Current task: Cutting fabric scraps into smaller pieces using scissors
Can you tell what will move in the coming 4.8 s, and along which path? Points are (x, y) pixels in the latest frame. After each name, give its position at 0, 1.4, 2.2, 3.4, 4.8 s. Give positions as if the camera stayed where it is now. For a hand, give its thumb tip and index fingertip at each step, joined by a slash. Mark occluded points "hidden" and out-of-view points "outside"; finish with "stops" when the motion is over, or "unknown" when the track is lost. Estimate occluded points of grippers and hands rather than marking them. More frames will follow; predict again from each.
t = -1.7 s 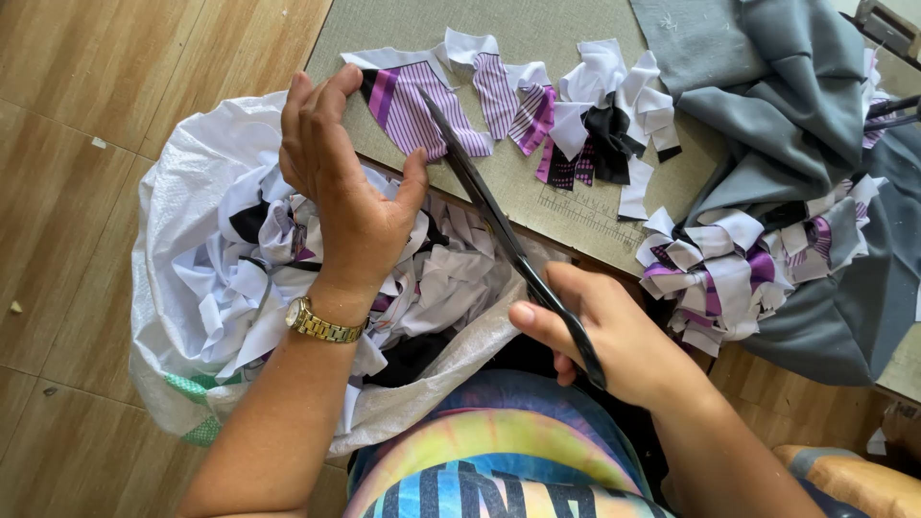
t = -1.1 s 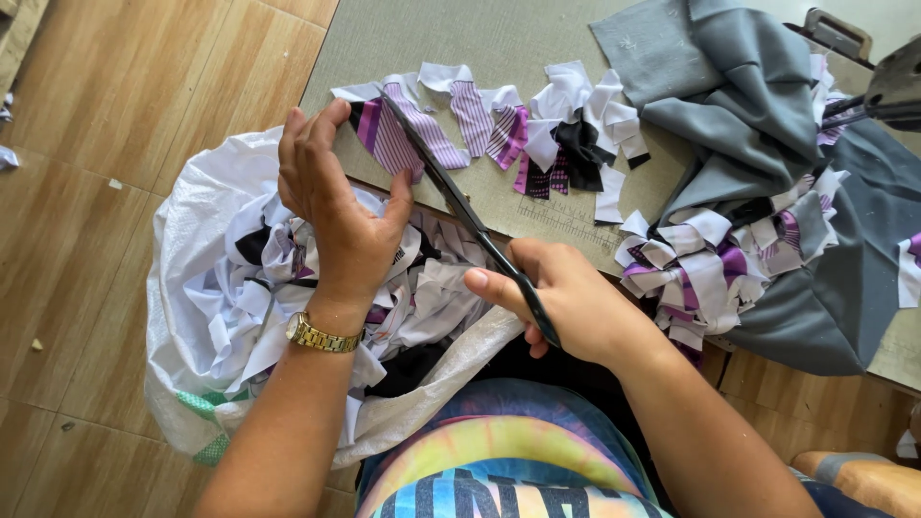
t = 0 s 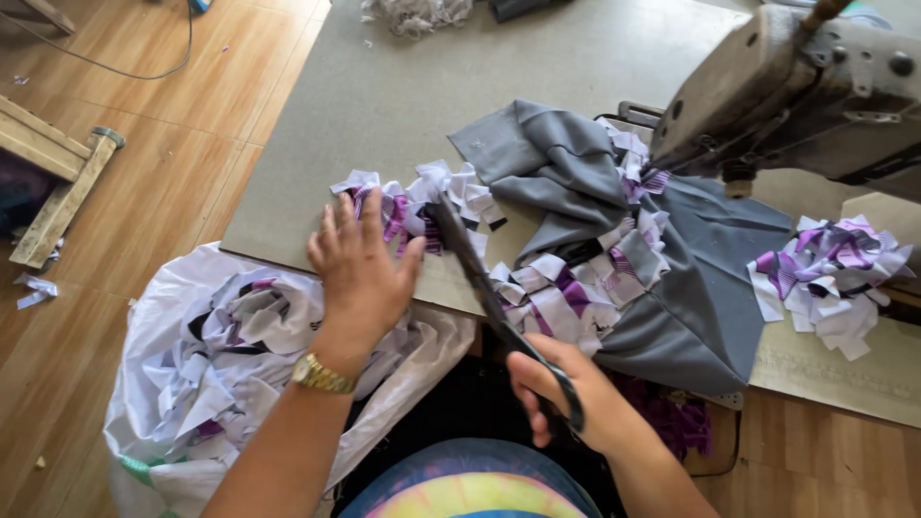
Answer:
large black scissors: (498, 317) (713, 358) (709, 359) (708, 355) hidden
bunch of small white, purple and black fabric pieces: (432, 204) (880, 243) (840, 251) (873, 247) hidden
left hand: (419, 240)/(375, 192) (871, 235)/(874, 221) (771, 263)/(784, 251) (806, 285)/(882, 260) (228, 358)/(226, 375)
right hand: (506, 359)/(523, 385) (677, 369)/(746, 400) (694, 375)/(709, 391) (680, 379)/(731, 402) (584, 339)/(580, 327)

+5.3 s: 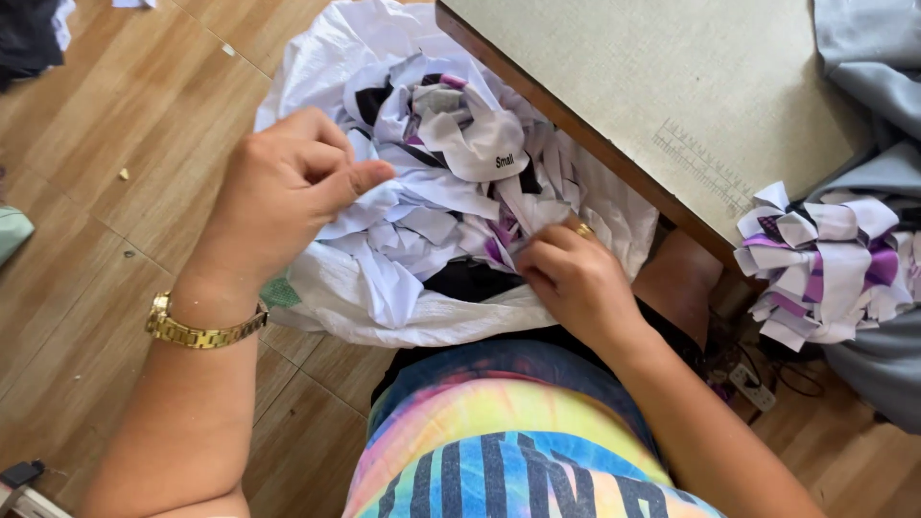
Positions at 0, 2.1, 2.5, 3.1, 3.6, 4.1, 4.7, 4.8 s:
long white fabric scrap with purple and black edge: hidden hidden (199, 117) (269, 193) (399, 178) (522, 85) (647, 120) (669, 112)
thin white and lilac fabric strip: (535, 219) hidden (685, 279) hidden hidden hidden hidden hidden

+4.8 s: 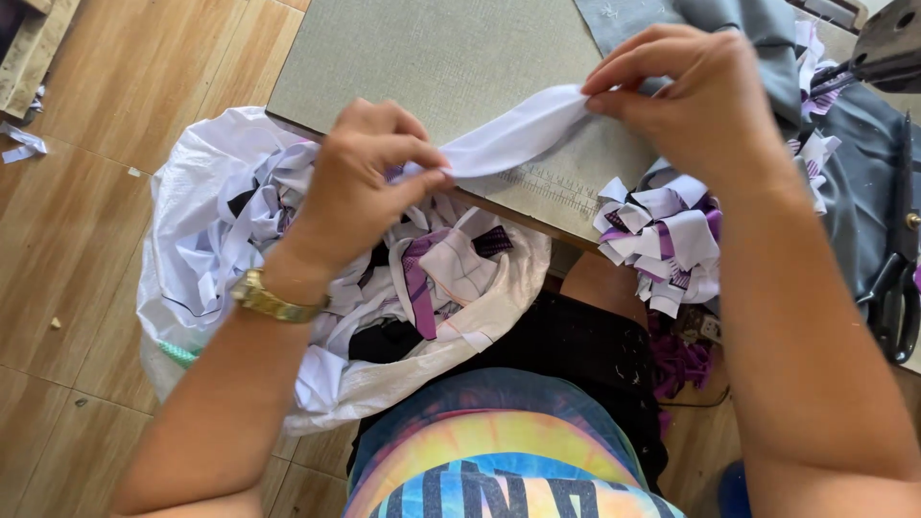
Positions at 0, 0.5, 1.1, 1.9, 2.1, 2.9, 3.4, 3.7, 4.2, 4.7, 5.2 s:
large black scissors: (901, 245) (901, 245) (901, 245) (879, 349) (792, 260) (546, 202) (547, 208) (526, 195) (530, 193) (510, 172) (497, 167)
long white fabric scrap with purple and black edge: (497, 141) (490, 63) (479, 128) (466, 110) (460, 126) (448, 125) (445, 121) (436, 120) (459, 136) (464, 140) (466, 142)
left hand: (449, 179)/(444, 167) (405, 65)/(415, 52) (438, 161)/(430, 128) (463, 185)/(449, 122) (427, 178)/(434, 132) (421, 154)/(419, 129) (416, 160)/(395, 108) (417, 159)/(394, 91) (411, 158)/(417, 116) (411, 172)/(434, 119) (419, 177)/(435, 117)
right hand: (584, 105)/(583, 90) (619, 88)/(611, 73) (877, 323)/(897, 302) (896, 433)/(893, 454) (901, 439)/(785, 361) (666, 335)/(642, 324) (654, 320)/(658, 322) (617, 289)/(621, 294) (630, 299)/(629, 298) (598, 286)/(610, 287) (586, 287)/(586, 291)

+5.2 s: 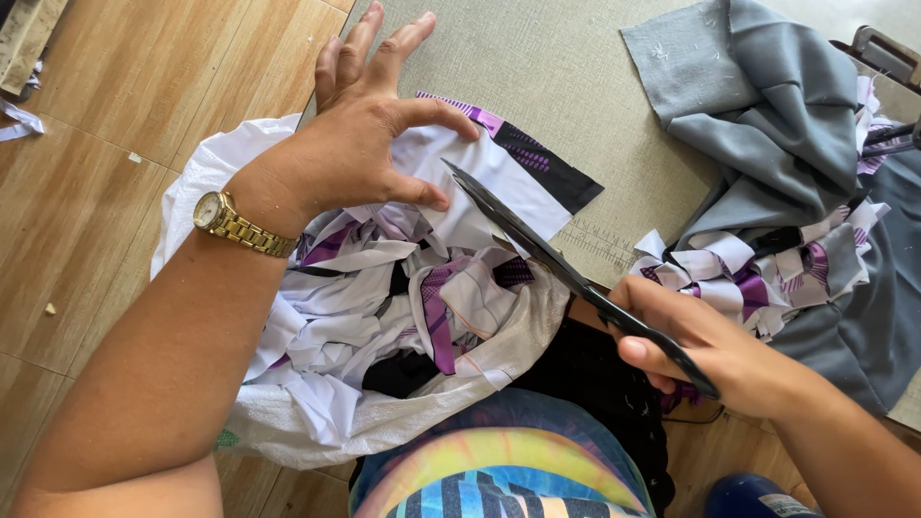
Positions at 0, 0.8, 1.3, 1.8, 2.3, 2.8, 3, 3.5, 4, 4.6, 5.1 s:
large black scissors: (578, 283) (522, 255) (521, 258) (576, 312) (646, 310) (603, 309) (594, 304) (587, 303) (575, 260) (618, 272) (595, 320)
long white fabric scrap with purple and black edge: (501, 180) (510, 172) (508, 164) (510, 143) (488, 151) (503, 166) (501, 165) (503, 165) (495, 170) (487, 157) (498, 177)
small black and white fabric piece: hidden hidden hidden hidden hidden hidden hidden hidden hidden (595, 170) (580, 151)
left hand: (448, 213)/(470, 153) (442, 223)/(477, 143) (442, 223)/(478, 131) (453, 220)/(473, 108) (477, 244)/(447, 161) (512, 281)/(521, 213) (517, 286)/(521, 212) (520, 290)/(523, 212) (515, 287)/(522, 213) (513, 279)/(503, 194) (507, 284)/(498, 216)
right hand: (620, 347)/(615, 343) (542, 311)/(563, 315) (542, 315)/(562, 321) (611, 390)/(617, 381) (689, 401)/(658, 402) (639, 400)/(620, 391) (623, 390)/(608, 383) (607, 381)/(614, 382) (589, 340)/(602, 343) (631, 347)/(633, 339) (639, 415)/(620, 403)

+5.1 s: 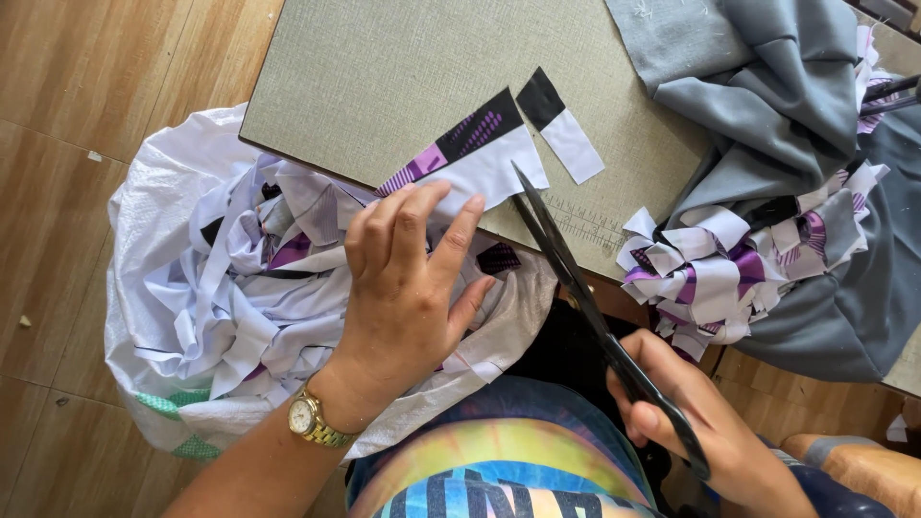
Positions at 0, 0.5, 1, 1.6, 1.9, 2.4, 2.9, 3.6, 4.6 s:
large black scissors: (587, 305) (575, 290) (556, 252) (611, 309) (570, 311) (561, 291) (549, 260) (612, 319) (562, 294)
long white fabric scrap with purple and black edge: (475, 158) (473, 165) (464, 167) (463, 155) (467, 166) (466, 167) (457, 169) (462, 168) (469, 171)
small white fabric piece with purple-dotted black tip: hidden hidden hidden (563, 150) (607, 144) stops
left hand: (492, 274)/(477, 202) (488, 281)/(479, 207) (488, 283)/(480, 209) (493, 277)/(464, 188) (496, 284)/(477, 200) (494, 288)/(479, 202) (493, 288)/(477, 205) (418, 249)/(420, 188) (440, 257)/(461, 204)
right hand: (638, 404)/(617, 389) (598, 375)/(608, 373) (581, 335)/(590, 335) (662, 405)/(637, 399) (617, 408)/(602, 395) (585, 378)/(599, 375) (577, 346)/(588, 342) (662, 420)/(637, 409) (591, 376)/(591, 372)

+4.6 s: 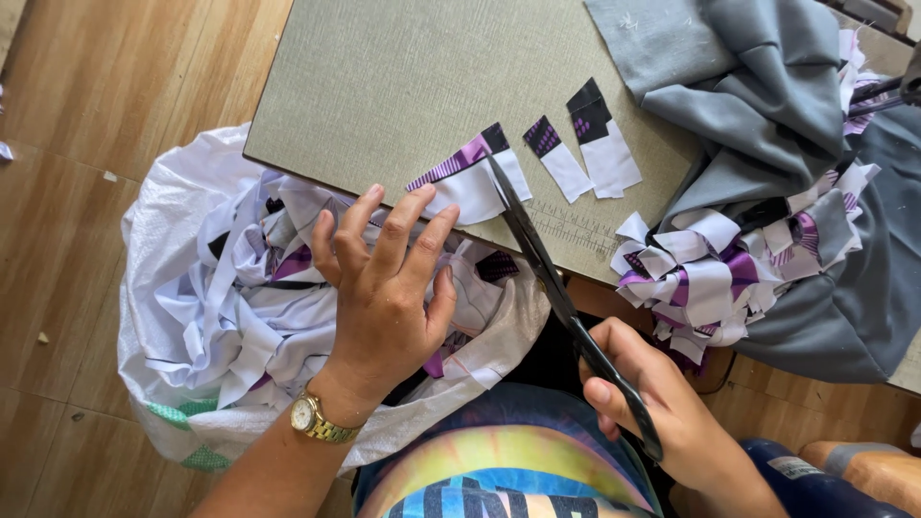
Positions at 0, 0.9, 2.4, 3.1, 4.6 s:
large black scissors: (558, 299) (597, 318) (526, 282) (679, 308) (777, 387)
long white fabric scrap with purple and black edge: (463, 181) (455, 169) (454, 178) (486, 182) hidden
left hand: (437, 266)/(456, 213) (437, 267)/(442, 207) (437, 269)/(462, 216) (432, 195)/(479, 144) outside
right hand: (588, 379)/(590, 376) (640, 401)/(623, 390) (549, 364)/(564, 358) (724, 402)/(683, 397) (805, 478)/(773, 474)

